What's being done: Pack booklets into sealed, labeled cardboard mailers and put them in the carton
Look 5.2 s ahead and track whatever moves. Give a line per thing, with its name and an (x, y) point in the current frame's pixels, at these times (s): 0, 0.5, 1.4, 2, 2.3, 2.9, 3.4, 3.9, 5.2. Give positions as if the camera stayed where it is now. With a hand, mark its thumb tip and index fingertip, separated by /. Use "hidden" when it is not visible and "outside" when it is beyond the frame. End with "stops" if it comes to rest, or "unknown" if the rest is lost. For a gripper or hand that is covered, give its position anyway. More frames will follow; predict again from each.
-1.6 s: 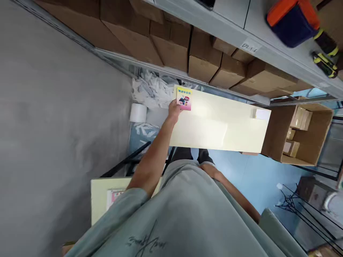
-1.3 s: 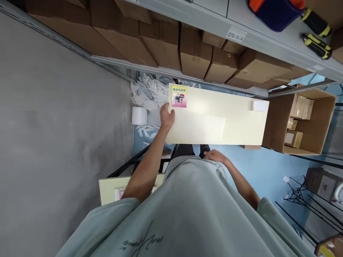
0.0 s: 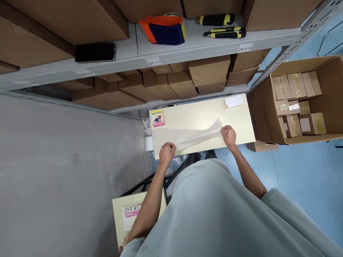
small yellow and pink booklet: (158, 119) (158, 119) (157, 118) (160, 118) (178, 128) (220, 129) (219, 127) (220, 127) (208, 125)
translucent white foam wrap sheet: (194, 136) (204, 133) (214, 134) (214, 134) (214, 134) (214, 134) (213, 133) (214, 129) (210, 126)
left hand: (173, 145)/(174, 146) (186, 142)/(187, 143) (158, 127)/(156, 126) (156, 120)/(156, 122) (173, 129)/(173, 132) (215, 132)/(214, 135) (215, 133)/(214, 131) (217, 133)/(217, 128) (204, 129)/(204, 130)
right hand: (222, 129)/(222, 129) (230, 128)/(229, 129) (186, 141)/(186, 140) (185, 141)/(185, 139) (190, 133)/(189, 137) (224, 128)/(225, 128) (229, 127)/(228, 126) (228, 126)/(227, 128) (206, 135)/(204, 135)

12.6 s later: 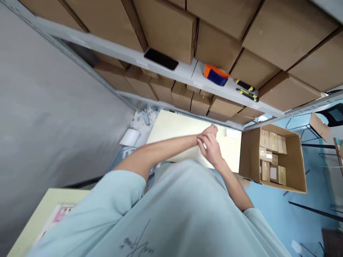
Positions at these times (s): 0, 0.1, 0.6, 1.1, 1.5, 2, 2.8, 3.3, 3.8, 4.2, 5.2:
translucent white foam wrap sheet: hidden (201, 154) (201, 154) (201, 154) (206, 148) (210, 150) stops
slim yellow and black utility knife: (248, 94) (248, 94) (248, 94) (248, 94) (248, 94) (248, 94) (243, 98) (213, 149) (204, 145) (199, 142) (198, 146)
right hand: (197, 142)/(195, 139) (204, 140)/(200, 136) (202, 141)/(196, 133) (199, 146)/(197, 146) (211, 153)/(211, 151) (229, 118)/(229, 115) (246, 102)/(247, 96) (212, 154)/(213, 150) (201, 147)/(203, 145) (197, 143)/(202, 140) (197, 149)/(202, 144)

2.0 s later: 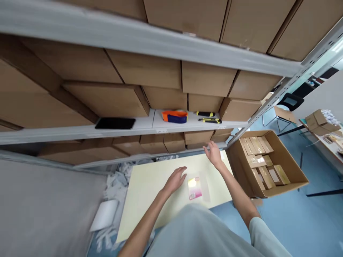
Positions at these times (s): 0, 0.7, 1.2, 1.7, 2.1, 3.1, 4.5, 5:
slim yellow and black utility knife: (211, 121) (209, 123) (205, 183) (194, 183) (188, 181) (189, 186) (193, 210) (193, 218)
left hand: (185, 174)/(188, 169) (197, 155)/(198, 151) (187, 200)/(189, 197) (184, 179)/(184, 186) (184, 179)/(183, 186) stops
right hand: (204, 147)/(204, 143) (213, 126)/(212, 120) (205, 189)/(206, 183) (192, 186)/(194, 183) (187, 183)/(191, 176) (189, 190)/(193, 181) (192, 215)/(197, 204) (193, 224)/(197, 211)

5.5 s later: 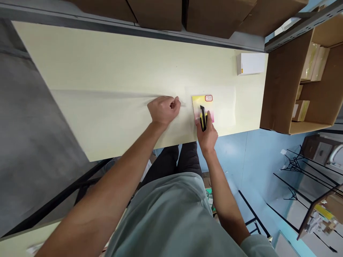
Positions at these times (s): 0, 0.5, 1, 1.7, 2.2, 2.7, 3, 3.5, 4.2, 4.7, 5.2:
slim yellow and black utility knife: (203, 119) (202, 110) (205, 111) (204, 109) (205, 109) (209, 113) (262, 23) hidden hidden hidden hidden
left hand: (177, 101)/(172, 109) (176, 100)/(169, 109) (176, 100)/(169, 109) (181, 99)/(176, 106) (185, 99)/(182, 106) (190, 95)/(185, 101) (202, 70)/(199, 87) unknown
right hand: (198, 121)/(209, 111) (194, 113)/(208, 102) (197, 112)/(211, 103) (197, 111)/(212, 102) (199, 114)/(212, 103) (207, 116)/(209, 98) (253, 40)/(254, 25) unknown

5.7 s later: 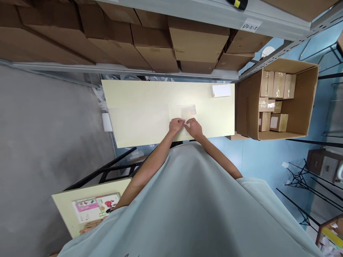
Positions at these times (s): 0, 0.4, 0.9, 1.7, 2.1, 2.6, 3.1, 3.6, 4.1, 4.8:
small yellow and pink booklet: (189, 117) (188, 122) (185, 119) (168, 105) (171, 115) (162, 121) (146, 126) (127, 134) (118, 119) (118, 106)
translucent white foam wrap sheet: (185, 116) (187, 119) (185, 119) (165, 102) (168, 113) (156, 121) (138, 128) (115, 143) (110, 118) (112, 103)
left hand: (184, 120)/(184, 124) (181, 119)/(181, 121) (182, 115)/(181, 119) (171, 109)/(171, 109) (157, 112)/(161, 111) (128, 118)/(133, 127) (104, 127)/(117, 123) (101, 138)/(102, 135) (90, 126)/(86, 115) (69, 177)/(75, 169)
right hand: (187, 124)/(187, 123) (192, 120)/(196, 118) (186, 118)/(194, 119) (167, 115)/(171, 110) (177, 115)/(184, 114) (172, 123)/(178, 120) (154, 131)/(164, 127) (134, 138)/(142, 134) (124, 121)/(135, 112) (110, 97)/(121, 97)

